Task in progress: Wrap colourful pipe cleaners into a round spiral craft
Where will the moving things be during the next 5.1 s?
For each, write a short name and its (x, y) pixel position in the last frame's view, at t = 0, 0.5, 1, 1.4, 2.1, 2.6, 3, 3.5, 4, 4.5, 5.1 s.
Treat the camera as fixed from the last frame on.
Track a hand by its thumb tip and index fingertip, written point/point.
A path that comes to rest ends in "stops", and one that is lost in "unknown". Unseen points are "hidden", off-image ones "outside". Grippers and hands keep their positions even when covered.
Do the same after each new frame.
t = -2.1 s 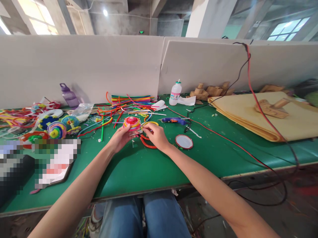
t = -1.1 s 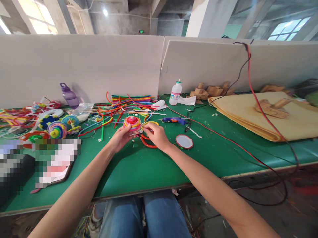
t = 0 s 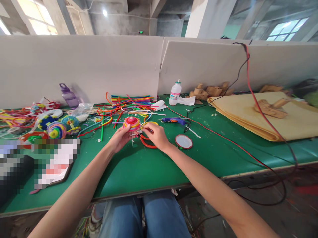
right hand: (143, 129)/(143, 131) (142, 129)/(144, 132) (143, 128)/(144, 132) (143, 127)/(144, 130) (144, 124)/(146, 127) (144, 124)/(146, 132) (144, 125)/(146, 127) (144, 124)/(145, 129) (145, 123)/(146, 131) (145, 124)/(147, 128) (147, 123)/(149, 126)

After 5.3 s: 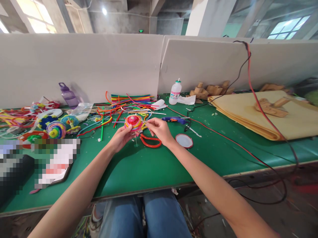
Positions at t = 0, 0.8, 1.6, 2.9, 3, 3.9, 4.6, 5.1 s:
round multicoloured pipe-cleaner spiral craft: (133, 122) (133, 123) (133, 123) (133, 123) (133, 123) (127, 117) (134, 121) (135, 122)
left hand: (133, 125)/(138, 128) (133, 125)/(138, 127) (133, 125)/(138, 127) (132, 125)/(137, 127) (133, 125)/(138, 127) (130, 124)/(131, 125) (137, 130)/(138, 127) (137, 131)/(138, 128)
right hand: (145, 123)/(147, 125) (147, 123)/(148, 126) (147, 123)/(149, 129) (146, 123)/(147, 128) (146, 124)/(148, 127) (150, 126)/(151, 130) (146, 124)/(145, 126) (145, 126)/(145, 128)

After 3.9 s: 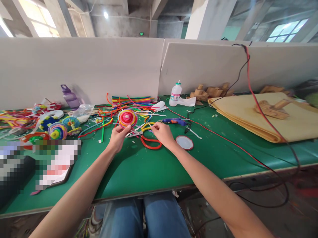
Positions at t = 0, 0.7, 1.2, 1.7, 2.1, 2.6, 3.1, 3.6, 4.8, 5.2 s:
round multicoloured pipe-cleaner spiral craft: (127, 118) (135, 123) (136, 124) (137, 124) (137, 124) (137, 125) (137, 125) (137, 124) (139, 126) (139, 129)
left hand: (131, 126)/(131, 126) (137, 132)/(138, 129) (138, 133)/(138, 130) (138, 133)/(139, 131) (138, 133)/(139, 130) (138, 133)/(139, 130) (139, 134)/(139, 132) (139, 132)/(139, 130) (132, 126)/(131, 128) (131, 124)/(133, 128)
right hand: (151, 127)/(151, 131) (147, 126)/(145, 127) (146, 127)/(145, 130) (145, 128)/(145, 130) (146, 127)/(146, 131) (146, 128)/(146, 131) (146, 128)/(146, 131) (145, 130)/(144, 129) (149, 127)/(147, 126) (149, 129)/(147, 129)

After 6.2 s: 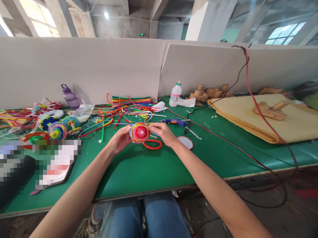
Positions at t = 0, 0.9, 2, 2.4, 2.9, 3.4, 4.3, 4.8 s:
round multicoloured pipe-cleaner spiral craft: (140, 133) (144, 130) (144, 135) (145, 134) (150, 127) (150, 126) (142, 125) (142, 127)
left hand: (132, 129)/(132, 132) (126, 123)/(136, 127) (136, 134)/(137, 136) (138, 135)/(137, 140) (82, 142)/(61, 128) (81, 146)/(60, 134) (135, 126)/(135, 126) (134, 128)/(135, 129)
right hand: (148, 127)/(147, 131) (151, 124)/(149, 126) (147, 126)/(148, 131) (148, 125)/(148, 129) (155, 120)/(155, 122) (155, 120)/(156, 124) (151, 123)/(150, 124) (150, 125)/(150, 125)

